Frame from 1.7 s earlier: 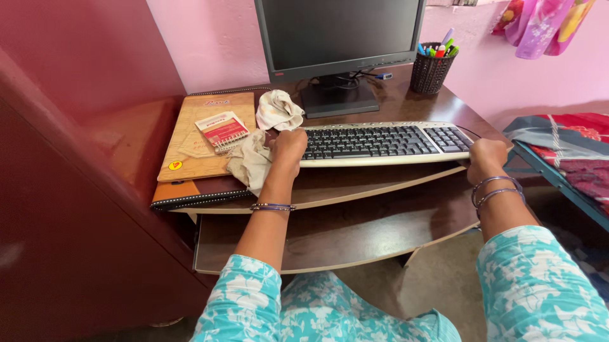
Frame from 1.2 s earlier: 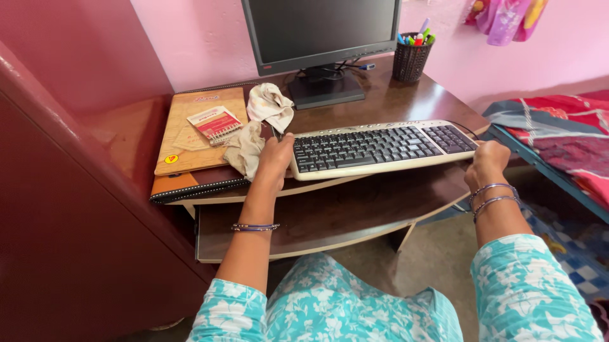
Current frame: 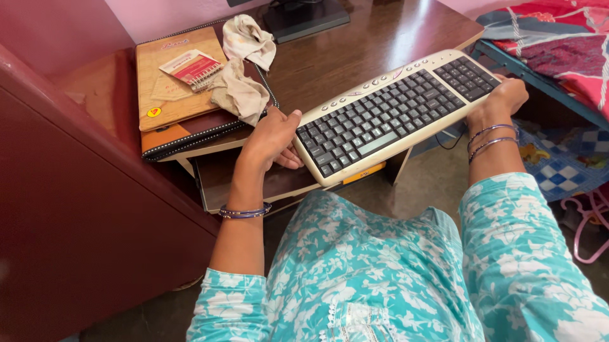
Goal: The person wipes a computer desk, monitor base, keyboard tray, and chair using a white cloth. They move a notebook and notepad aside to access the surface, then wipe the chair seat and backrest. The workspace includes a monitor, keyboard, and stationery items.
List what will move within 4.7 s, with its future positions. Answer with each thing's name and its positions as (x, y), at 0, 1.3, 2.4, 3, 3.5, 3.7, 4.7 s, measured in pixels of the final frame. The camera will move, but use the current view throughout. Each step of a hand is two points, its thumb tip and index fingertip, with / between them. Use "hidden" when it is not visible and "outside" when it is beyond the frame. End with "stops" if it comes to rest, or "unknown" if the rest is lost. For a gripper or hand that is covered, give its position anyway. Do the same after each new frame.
black and cream keyboard: (395, 116) (382, 132) (375, 126) (358, 131) (363, 127) stops
left hand: (299, 109)/(296, 137) (309, 138)/(293, 157) (314, 130)/(299, 147) (377, 151)/(383, 142) (385, 155)/(390, 152) (388, 159)/(389, 156) (314, 127)/(284, 129)
right hand: (504, 77)/(493, 71) (477, 101)/(470, 98) (463, 84)/(456, 95) (398, 130)/(394, 124) (400, 130)/(401, 126) (400, 131)/(401, 127) (376, 129)/(374, 112)

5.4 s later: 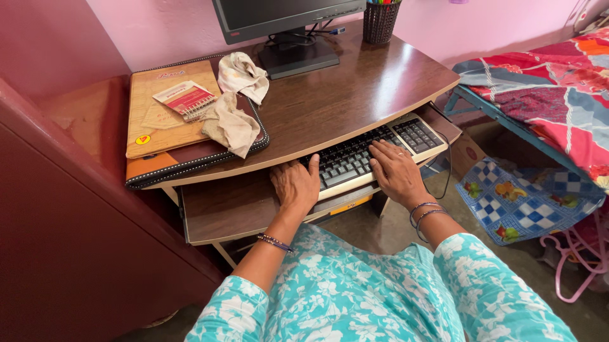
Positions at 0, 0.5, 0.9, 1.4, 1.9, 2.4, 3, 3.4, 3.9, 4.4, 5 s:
white cloth: (244, 77) (244, 77) (244, 77) (244, 77) (244, 77) (244, 77) (244, 77) (245, 75) (260, 87) (287, 89) (289, 89)
left hand: (317, 156)/(289, 156) (360, 158)/(341, 163) (315, 130)/(310, 131) (265, 115)/(253, 99) (233, 98)/(231, 103) (229, 91)/(228, 92) (232, 91)/(229, 96) (238, 77)/(232, 70) (269, 89)/(265, 86) (274, 51)/(271, 59) (268, 33)/(274, 40)
right hand: (374, 161)/(372, 146) (379, 143)/(376, 138) (349, 124)/(347, 119) (316, 126)/(315, 120) (287, 107)/(283, 106) (280, 109)/(276, 95) (281, 108)/(276, 95) (280, 105)/(275, 97) (285, 100)/(279, 96) (298, 93)/(295, 84) (306, 77)/(309, 84)

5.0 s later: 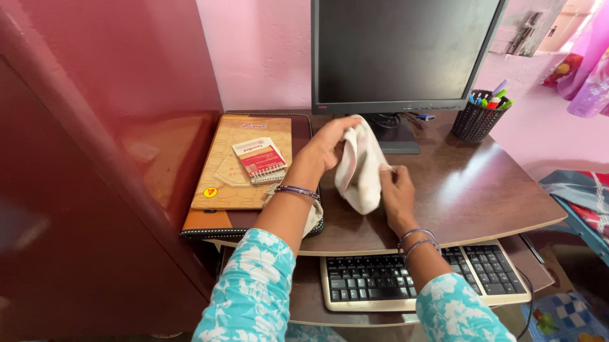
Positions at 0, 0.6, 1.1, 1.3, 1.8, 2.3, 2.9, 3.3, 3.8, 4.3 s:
white cloth: (362, 166) (349, 149) (342, 133) (343, 136) (369, 138) (350, 139) (361, 139) (341, 139) (372, 144) (387, 136)
left hand: (357, 118)/(362, 125) (372, 144)/(365, 133) (362, 124)/(357, 113) (366, 130)/(358, 115) (393, 133)/(392, 125) (373, 135)/(367, 126) (387, 134)/(382, 126) (366, 136)/(359, 131) (402, 141)/(398, 131) (416, 127)/(402, 111)
right hand: (385, 168)/(385, 173) (378, 161)/(382, 143) (375, 157)/(381, 141) (376, 157)/(381, 141) (389, 155)/(397, 139) (386, 156)/(398, 142) (389, 158)/(398, 142) (389, 159)/(399, 143) (413, 152)/(407, 141) (416, 152)/(422, 131)

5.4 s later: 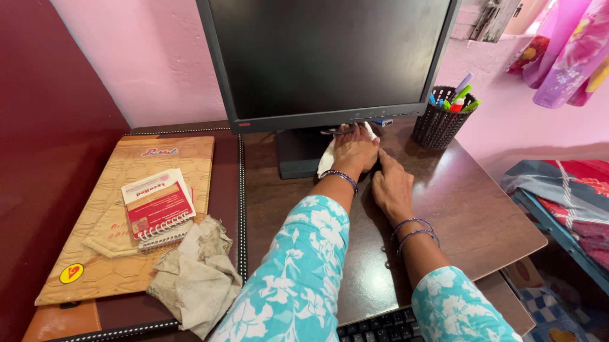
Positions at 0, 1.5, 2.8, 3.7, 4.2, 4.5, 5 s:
white cloth: (344, 147) (345, 155) (328, 182) (302, 162) (331, 164) (337, 151) (340, 145)
left hand: (378, 139)/(357, 122) (371, 155)/(361, 133) (297, 152)/(292, 141) (346, 150)/(300, 134) (370, 171)/(358, 142) (371, 156)/(359, 131) (377, 148)/(358, 119)
right hand: (381, 171)/(381, 149) (382, 152)/(377, 154) (366, 173)/(366, 173) (365, 175)/(366, 175) (380, 158)/(376, 167) (378, 155)/(378, 153) (381, 151)/(378, 147)

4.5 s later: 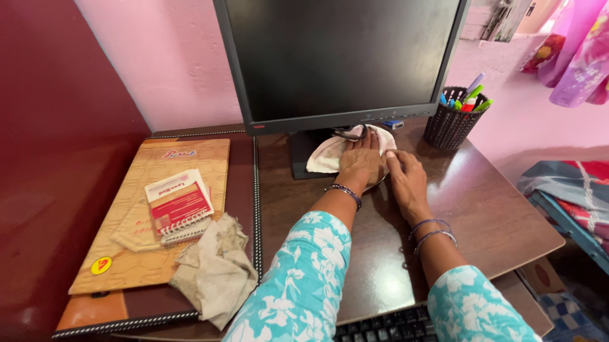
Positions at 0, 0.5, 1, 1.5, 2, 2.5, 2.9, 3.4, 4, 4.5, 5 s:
white cloth: (349, 151) (353, 145) (350, 160) (352, 148) (352, 146) (344, 169) (299, 180) (299, 167) (299, 159) (297, 175) (299, 161)
left hand: (384, 156)/(371, 131) (389, 148)/(370, 119) (387, 169)/(374, 141) (391, 153)/(373, 122) (388, 152)/(377, 126) (370, 183)/(350, 157) (321, 186)/(288, 167) (314, 161)/(291, 146) (312, 153)/(292, 136) (313, 177)/(292, 158) (315, 155)/(291, 139)
right hand: (390, 154)/(390, 152) (393, 150)/(390, 146) (396, 151)/(395, 151) (395, 152)/(394, 149) (393, 152)/(392, 149) (381, 165)/(384, 159) (358, 184)/(365, 167) (345, 184)/(350, 163) stops

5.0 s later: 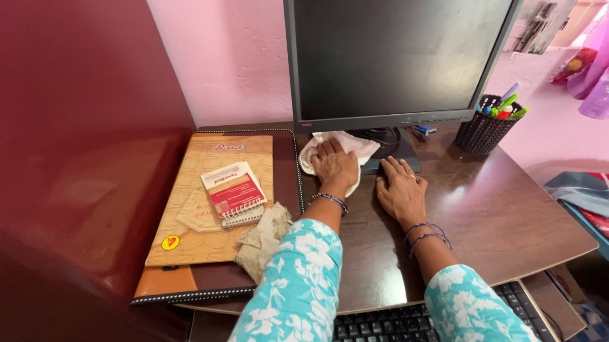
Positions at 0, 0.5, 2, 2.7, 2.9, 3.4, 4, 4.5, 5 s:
white cloth: (336, 157) (333, 153) (384, 156) (391, 155) (385, 163) (357, 181) (375, 258) (377, 273) (378, 278)
left hand: (352, 151)/(330, 136) (349, 146)/(333, 129) (420, 166)/(416, 148) (422, 161)/(402, 137) (406, 172)/(388, 147) (369, 210)/(358, 187) (338, 233)/(321, 213) (337, 234)/(330, 226) (297, 309)/(291, 253)
right hand: (380, 179)/(385, 161) (381, 179)/(387, 160) (433, 166)/(436, 158) (434, 165)/(429, 165) (431, 168)/(429, 166) (413, 194)/(413, 190) (405, 253)/(409, 244) (416, 277)/(417, 255) (375, 281)/(391, 249)

